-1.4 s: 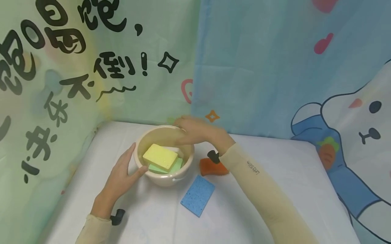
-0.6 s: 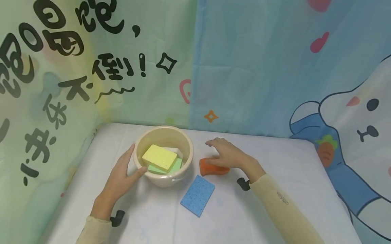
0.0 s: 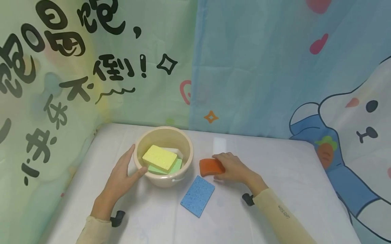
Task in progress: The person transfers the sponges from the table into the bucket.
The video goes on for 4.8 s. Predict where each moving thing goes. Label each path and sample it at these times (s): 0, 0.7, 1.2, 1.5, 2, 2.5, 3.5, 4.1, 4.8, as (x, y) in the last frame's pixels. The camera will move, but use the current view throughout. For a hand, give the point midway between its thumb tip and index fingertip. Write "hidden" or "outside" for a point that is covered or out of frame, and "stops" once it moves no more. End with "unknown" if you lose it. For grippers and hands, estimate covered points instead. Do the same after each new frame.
orange sponge: (213, 167) (213, 166) (215, 161) (216, 154) (212, 139) (184, 138) (161, 161) stops
right hand: (225, 164) (225, 163) (227, 158) (228, 152) (225, 137) (199, 137) (174, 153) (194, 138) (227, 136)

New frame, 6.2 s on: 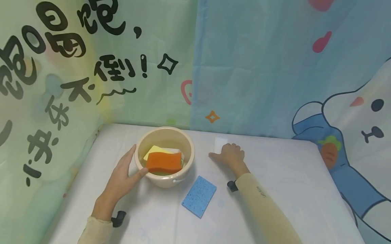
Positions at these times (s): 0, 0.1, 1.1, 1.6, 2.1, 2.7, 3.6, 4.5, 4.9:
white sponge: (221, 146) (221, 146) (219, 146) (217, 140) (206, 134) (178, 137) (166, 147) stops
right hand: (229, 154) (229, 154) (234, 148) (233, 143) (224, 136) (198, 137) (186, 140) (213, 153) (213, 169)

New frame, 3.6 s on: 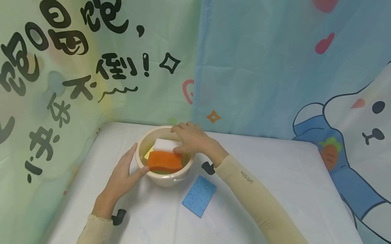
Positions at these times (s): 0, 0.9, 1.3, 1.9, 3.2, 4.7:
blue sponge: (199, 197) (199, 197) (199, 197) (199, 197) (199, 195) (221, 150)
right hand: (187, 140) (214, 153) (214, 169) (212, 188) (212, 189) (233, 149)

